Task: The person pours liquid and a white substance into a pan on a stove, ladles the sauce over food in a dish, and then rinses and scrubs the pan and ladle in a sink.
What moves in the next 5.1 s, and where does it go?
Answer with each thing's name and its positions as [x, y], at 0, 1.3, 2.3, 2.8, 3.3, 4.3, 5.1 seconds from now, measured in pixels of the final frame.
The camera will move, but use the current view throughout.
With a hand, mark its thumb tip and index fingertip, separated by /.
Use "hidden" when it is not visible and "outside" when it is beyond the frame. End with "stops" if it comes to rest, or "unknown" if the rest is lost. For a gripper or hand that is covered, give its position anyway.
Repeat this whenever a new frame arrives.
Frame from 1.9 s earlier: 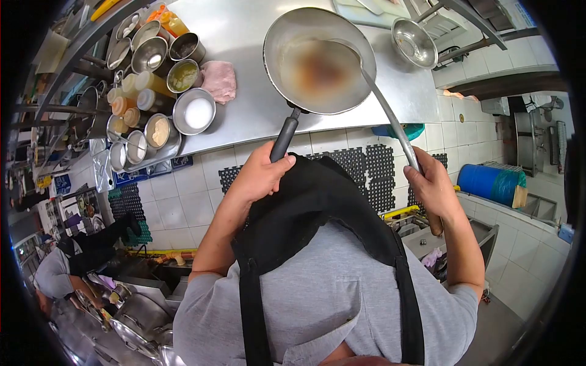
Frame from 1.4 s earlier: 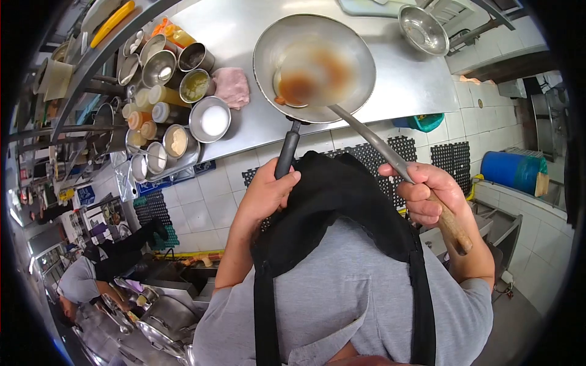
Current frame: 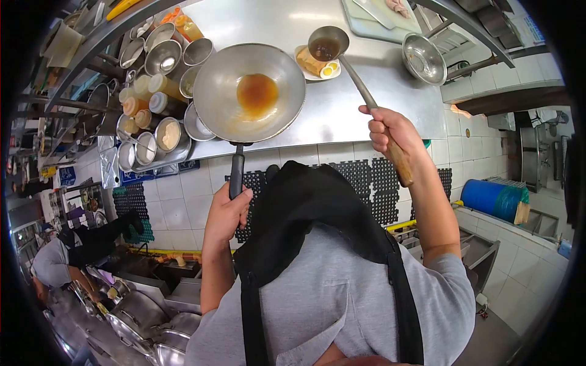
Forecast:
silver wok with black handle: [249, 93] [277, 76] [256, 84] [254, 84] [248, 84] [247, 82] [267, 78]
long metal ladle with wooden handle: [364, 93] [351, 119] [374, 102] [376, 101] [367, 86] [368, 96] [372, 100]
left hand: [250, 191]/[246, 193] [271, 169]/[264, 175] [259, 176]/[255, 182] [258, 176]/[254, 181] [255, 178]/[251, 183] [254, 172]/[252, 178] [269, 171]/[263, 175]
right hand: [375, 111]/[363, 111] [368, 159]/[362, 151] [388, 122]/[376, 121] [388, 124]/[377, 122] [378, 107]/[368, 106] [376, 123]/[369, 120] [383, 139]/[369, 131]

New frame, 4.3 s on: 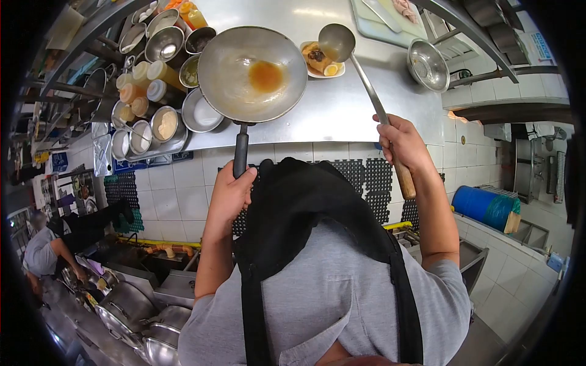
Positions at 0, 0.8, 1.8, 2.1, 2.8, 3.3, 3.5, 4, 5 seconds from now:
silver wok with black handle: [253, 75] [273, 72] [495, 235] [494, 266] [485, 282] [478, 287] [473, 287] [469, 291] [471, 286]
long metal ladle with wooden handle: [375, 99] [379, 104] [484, 249] [492, 264] [487, 270] [484, 277] [480, 277] [474, 282] [471, 287]
left hand: [254, 169]/[251, 174] [269, 168]/[263, 172] [482, 226]/[481, 224] [489, 246]/[489, 244] [490, 260]/[490, 260] [487, 271]/[487, 268] [482, 272]/[483, 268] [476, 277]/[476, 274] [477, 272]/[477, 270]
right hand: [381, 127]/[374, 123] [386, 143]/[372, 134] [480, 250]/[477, 246] [494, 259]/[491, 256] [483, 286]/[480, 285] [461, 303]/[457, 306] [467, 305]/[464, 303] [468, 299]/[466, 296] [473, 283]/[471, 281]

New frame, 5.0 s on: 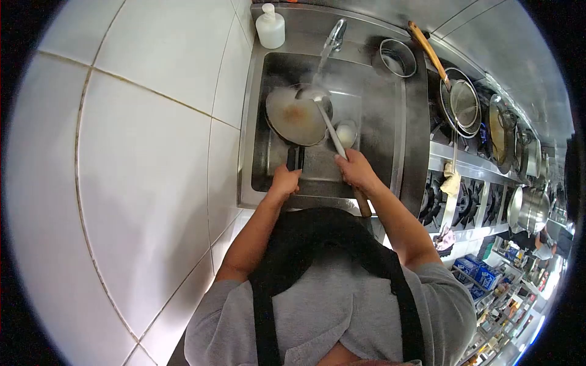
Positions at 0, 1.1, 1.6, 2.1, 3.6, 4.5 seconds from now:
silver wok with black handle: [298, 115] [296, 120] [290, 116] [306, 119] [318, 101] [325, 117]
long metal ladle with wooden handle: [336, 142] [323, 149] [297, 96] [274, 90] stops
brown bamboo wok brush: hidden hidden hidden hidden [408, 58] [335, 142]
left hand: [299, 171]/[297, 173] [300, 179]/[295, 180] [303, 180]/[299, 184] [306, 178]/[301, 181] [308, 164]/[301, 164] [304, 185]/[298, 182]
right hand: [337, 158]/[340, 164] [328, 150]/[321, 154] [288, 110]/[294, 108] [298, 81]/[299, 80] [412, 65]/[415, 66] [355, 151]/[344, 135]

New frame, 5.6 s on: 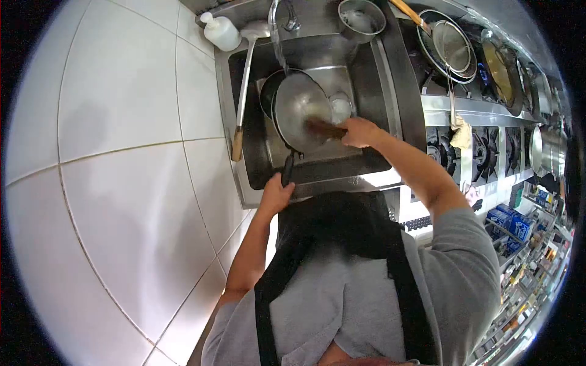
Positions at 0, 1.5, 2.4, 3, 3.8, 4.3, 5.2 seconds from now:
silver wok with black handle: [302, 112] [300, 113] [312, 104] [306, 110] [376, 107] [468, 179] [453, 158]
brown bamboo wok brush: [330, 130] [315, 146] [313, 129] [322, 146] [372, 174] [377, 171] [368, 171]
left hand: [294, 184]/[285, 179] [291, 186]/[283, 184] [293, 180]/[288, 174] [286, 182]/[280, 177] [356, 239]/[350, 236] [436, 239]/[433, 239] [308, 85]/[308, 87]
right hand: [340, 140]/[333, 126] [341, 147]/[330, 132] [344, 139]/[325, 122] [344, 151]/[329, 135] [368, 196]/[375, 172] [371, 198]/[380, 179] [371, 192]/[376, 175]

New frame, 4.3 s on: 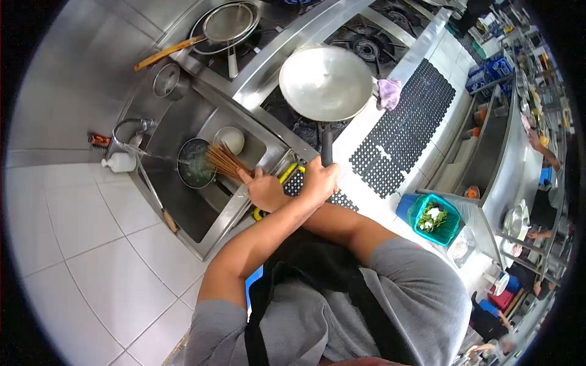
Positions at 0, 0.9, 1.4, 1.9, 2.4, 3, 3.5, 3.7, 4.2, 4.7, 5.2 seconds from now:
silver wok with black handle: [326, 83] [274, 91] stops
brown bamboo wok brush: [233, 166] [228, 172] [142, 94] [138, 100] [143, 153] [185, 174] [179, 166] [183, 180] [177, 181] [181, 166] [189, 174]
small black frying pan with yellow outside: [197, 163] [197, 163] [197, 163] [202, 164] [177, 163] [175, 175] [179, 172] [181, 172] [178, 172] stops
left hand: [337, 166]/[334, 168] [166, 155]/[167, 156] [161, 143]/[162, 141] [226, 182]/[229, 184] [193, 175]/[196, 179] [202, 199]/[201, 202] [206, 205]/[206, 205] [207, 207]/[205, 207] [203, 208]/[203, 205] [204, 208]/[204, 204] [201, 212]/[201, 209]
right hand: [252, 187]/[242, 168] [236, 184]/[240, 169] [149, 97]/[148, 86] [139, 98]/[139, 91] [146, 150]/[147, 143] [187, 173]/[192, 170] [183, 169]/[188, 166] [181, 175]/[185, 171] [178, 171]/[184, 169] [187, 168]/[194, 165] [192, 174]/[191, 171]

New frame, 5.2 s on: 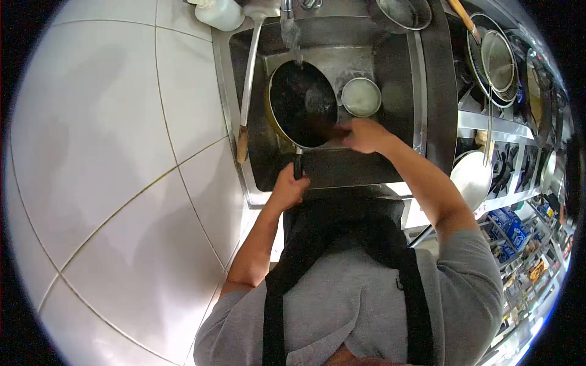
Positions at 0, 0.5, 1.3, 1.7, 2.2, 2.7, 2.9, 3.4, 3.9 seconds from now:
brown bamboo wok brush: [330, 131] [314, 114] [355, 80] [428, 14] [394, 28] [318, 104] [328, 128] [405, 39] [403, 10]
small black frying pan with yellow outside: [302, 103] [315, 109] [302, 80] [301, 57] [297, 67] [299, 73] [299, 74] [297, 65] [295, 58]
left hand: [306, 179]/[303, 172] [308, 182]/[307, 175] [307, 112]/[311, 121] [297, 49]/[301, 49] [295, 82]/[309, 79] [289, 117]/[316, 103] [289, 116]/[317, 105] [296, 75]/[304, 77] [289, 40]/[293, 39]
right hand: [341, 144]/[332, 125] [339, 135]/[328, 118] [377, 101]/[374, 81] [452, 37]/[450, 27] [421, 51]/[418, 34] [337, 122]/[336, 113] [340, 129]/[342, 122] [437, 78]/[434, 52] [418, 19]/[424, 15]

